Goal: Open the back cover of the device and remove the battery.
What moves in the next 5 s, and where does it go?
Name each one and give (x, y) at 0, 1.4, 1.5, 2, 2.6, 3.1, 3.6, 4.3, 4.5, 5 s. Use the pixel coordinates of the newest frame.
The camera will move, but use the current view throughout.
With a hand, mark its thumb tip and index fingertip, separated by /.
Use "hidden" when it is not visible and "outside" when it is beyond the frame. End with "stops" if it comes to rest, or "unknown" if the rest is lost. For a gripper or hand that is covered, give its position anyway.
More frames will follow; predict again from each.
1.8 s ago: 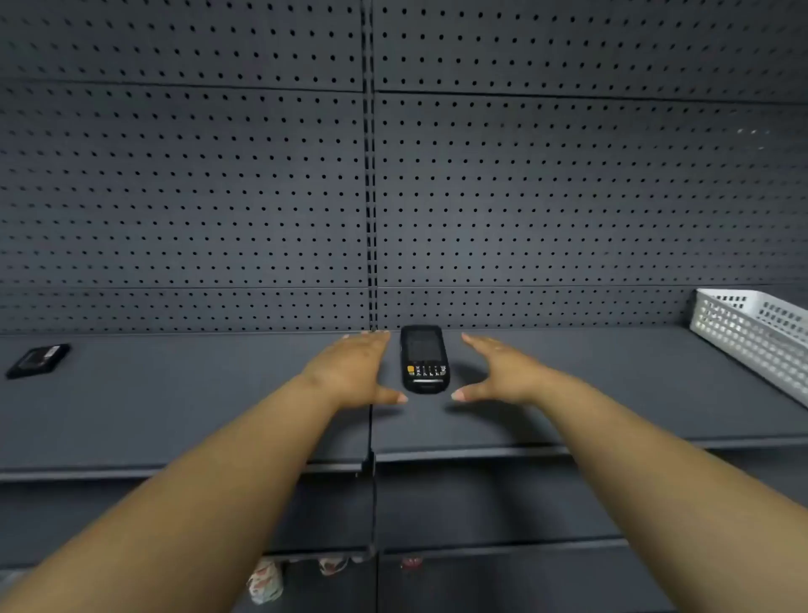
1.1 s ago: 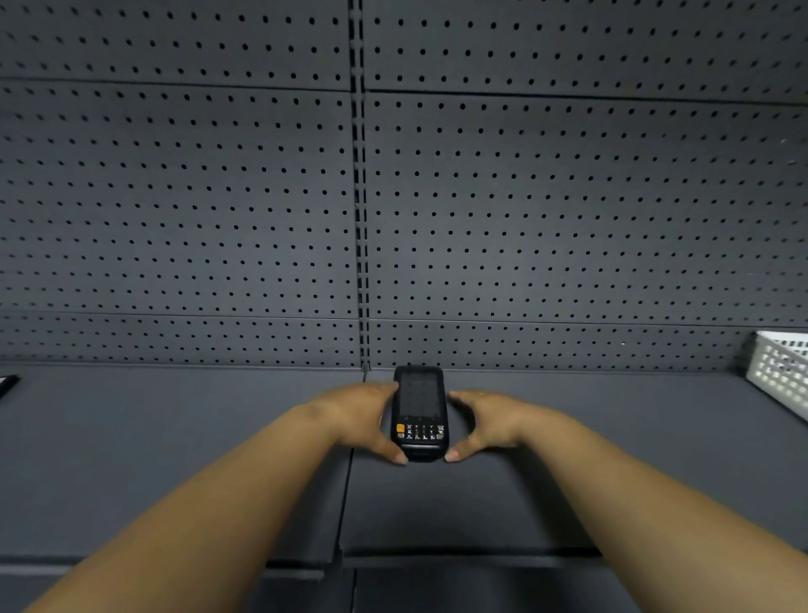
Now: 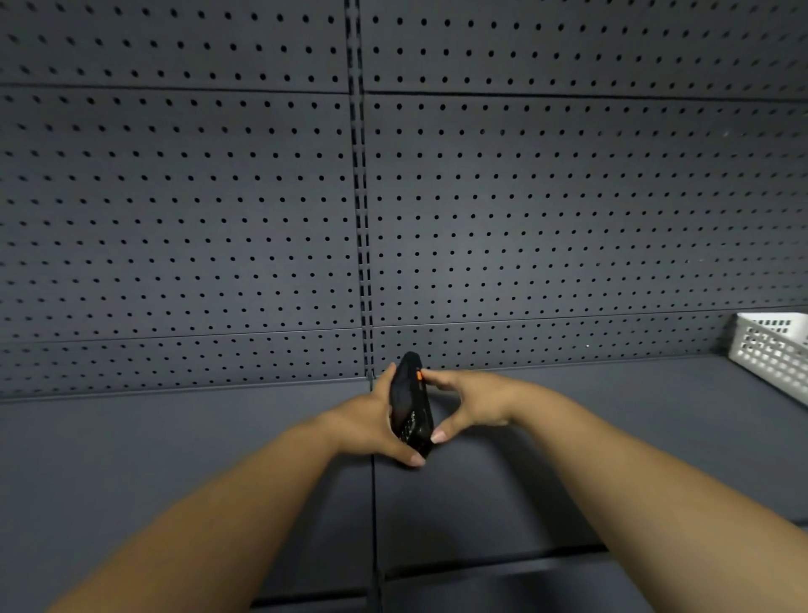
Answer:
black handheld scanner: (410, 407) (411, 420) stops
left hand: (419, 463)/(388, 362) (423, 476)/(397, 383) (423, 475)/(399, 382) (416, 474)/(408, 392) (412, 470)/(411, 397) (413, 472)/(412, 398) (404, 440)/(402, 401) (391, 392)/(380, 394) (381, 389)/(379, 392) (382, 388)/(377, 396)
right hand: (433, 440)/(416, 368) (441, 456)/(429, 404) (443, 457)/(430, 403) (433, 418)/(431, 399) (433, 389)/(434, 393) (444, 383)/(437, 389) (421, 421)/(423, 390) (426, 465)/(424, 393) stops

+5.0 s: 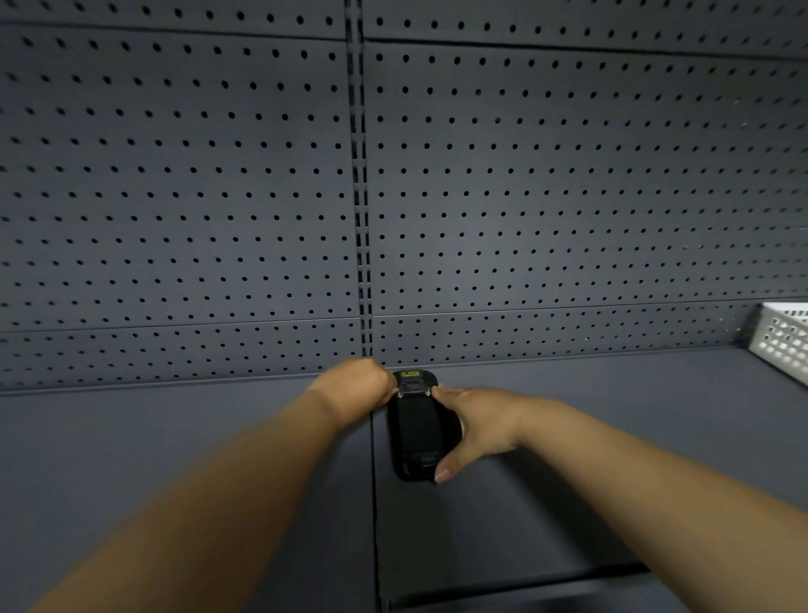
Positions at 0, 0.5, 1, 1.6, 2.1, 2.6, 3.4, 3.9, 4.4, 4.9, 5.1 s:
black back cover: (420, 427) (420, 427) (422, 427) (433, 399) (519, 429) (519, 431) hidden hidden (527, 430) stops
left hand: (382, 383)/(376, 391) (413, 460)/(395, 374) (417, 477)/(405, 377) (418, 480)/(407, 377) (418, 475)/(398, 381) (418, 475)/(400, 384) (417, 478)/(404, 395) (417, 479)/(404, 394) (418, 478)/(404, 391) (416, 475)/(401, 393) (417, 478)/(396, 387)
right hand: (434, 475)/(427, 393) (415, 415)/(413, 382) (412, 398)/(415, 390) (425, 368)/(424, 362) (506, 402)/(502, 401) (491, 397)/(492, 387) (421, 442)/(420, 405) (423, 440)/(430, 415) (419, 416)/(416, 408) (392, 425)/(423, 395) (397, 412)/(427, 402)

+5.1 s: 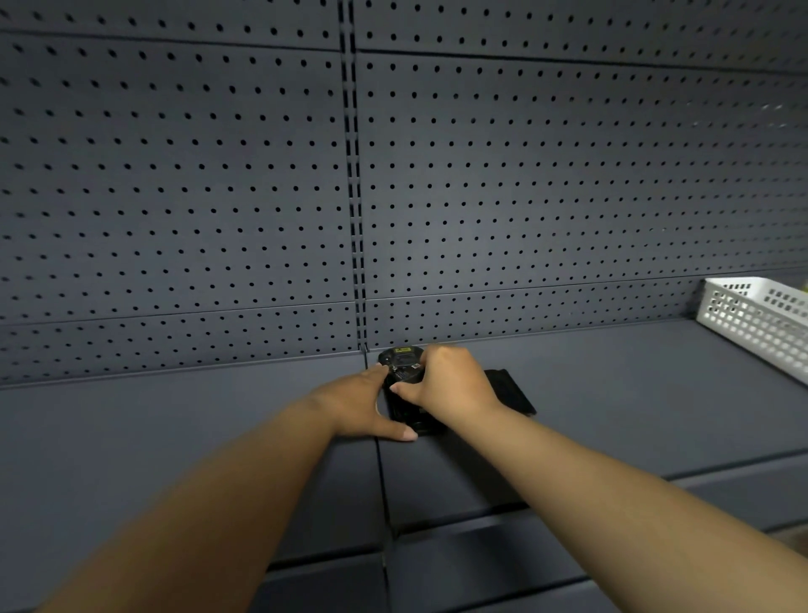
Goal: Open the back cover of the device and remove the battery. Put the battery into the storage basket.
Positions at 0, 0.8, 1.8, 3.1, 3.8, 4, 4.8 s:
old black battery: (409, 375) (494, 333) (646, 345) outside outside outside outside
left hand: (414, 435)/(391, 362) (437, 335)/(403, 341) (570, 351)/(528, 354) (769, 337)/(722, 333) (755, 339)/(715, 338) (752, 338)/(710, 334) (640, 345)/(598, 338)
right hand: (395, 379)/(421, 371) (483, 330)/(508, 341) (619, 337)/(629, 329) outside outside outside (720, 329)/(709, 318)

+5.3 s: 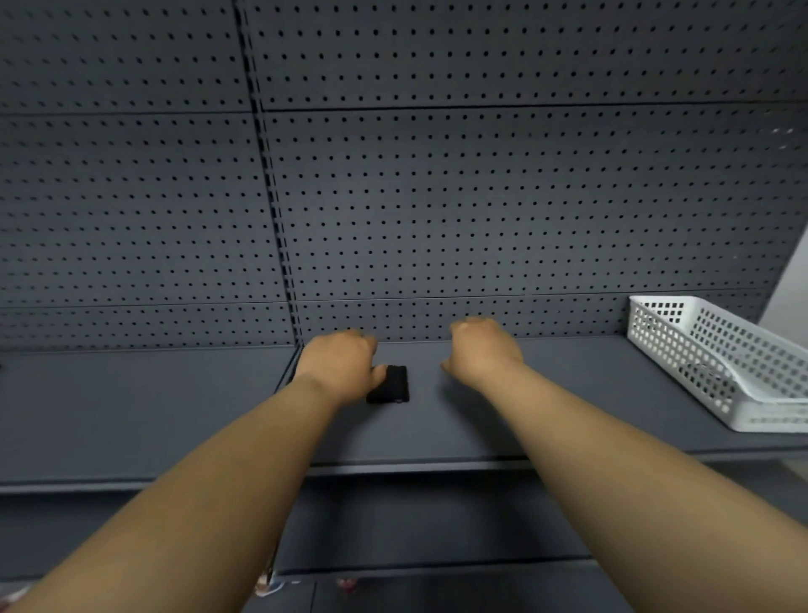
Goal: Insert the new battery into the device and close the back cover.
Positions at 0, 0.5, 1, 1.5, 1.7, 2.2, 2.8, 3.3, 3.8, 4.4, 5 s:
left hand: (384, 359)/(369, 345) (371, 363)/(355, 349) (342, 358)/(327, 350) (230, 345)/(223, 334) (194, 349)/(191, 337) (172, 358)/(174, 340) (114, 361)/(117, 346) (10, 355)/(18, 341) outside outside outside
right hand: (453, 356)/(458, 339) (436, 357)/(440, 336) (416, 343)/(416, 322) (296, 339)/(306, 316) (267, 344)/(275, 324) (247, 352)/(254, 333) (176, 354)/(199, 327) (72, 357)/(101, 335) (7, 364)/(43, 340) outside/(4, 344) outside

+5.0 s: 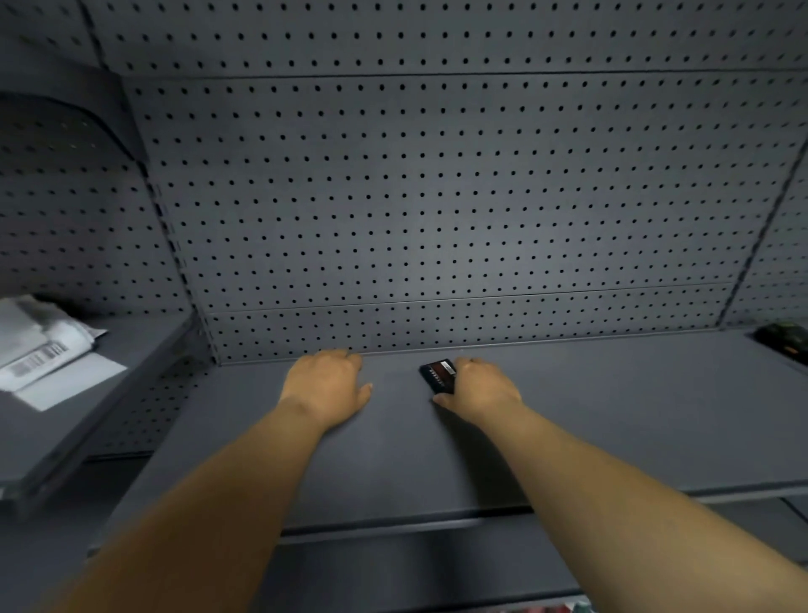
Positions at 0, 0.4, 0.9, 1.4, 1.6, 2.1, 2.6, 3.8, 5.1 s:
new black battery: (439, 377) (438, 376) (493, 334) (628, 320) (667, 321) (688, 318) (696, 321) outside outside
left hand: (370, 377)/(355, 361) (366, 379)/(352, 364) (427, 356)/(408, 344) (578, 339)/(547, 327) (621, 340)/(585, 326) (642, 338)/(606, 326) (642, 339)/(607, 328) outside/(784, 324) outside
right hand: (434, 394)/(457, 369) (436, 391)/(456, 373) (486, 347)/(508, 343) (631, 334)/(645, 328) (678, 335)/(688, 327) (698, 331)/(709, 325) (704, 333)/(716, 330) outside outside

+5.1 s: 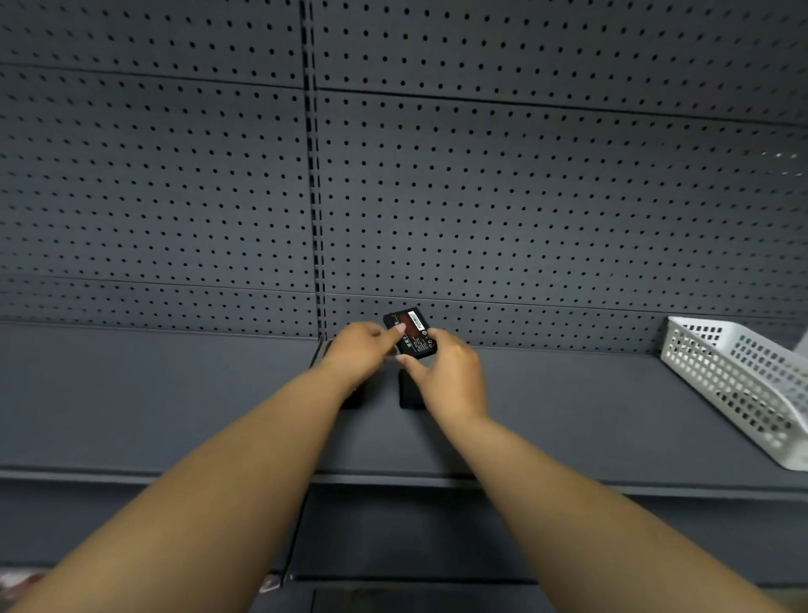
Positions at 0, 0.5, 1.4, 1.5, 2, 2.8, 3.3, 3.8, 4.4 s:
new black battery: (410, 332) (377, 329) (343, 334) (343, 339) (337, 367) stops
left hand: (403, 322)/(397, 350) (367, 327)/(365, 336) (322, 349)/(326, 326) (320, 354)/(324, 332) (320, 378)/(320, 369) (323, 380)/(325, 373) (326, 388)/(330, 370) (326, 382)/(335, 364) (337, 371)/(324, 384)
right hand: (400, 352)/(425, 333) (382, 363)/(391, 312) (340, 360)/(367, 302) (336, 362)/(371, 311) (332, 379)/(345, 365) (346, 368)/(354, 368) (353, 381)/(356, 375) (355, 376)/(356, 366) (348, 379)/(360, 389)

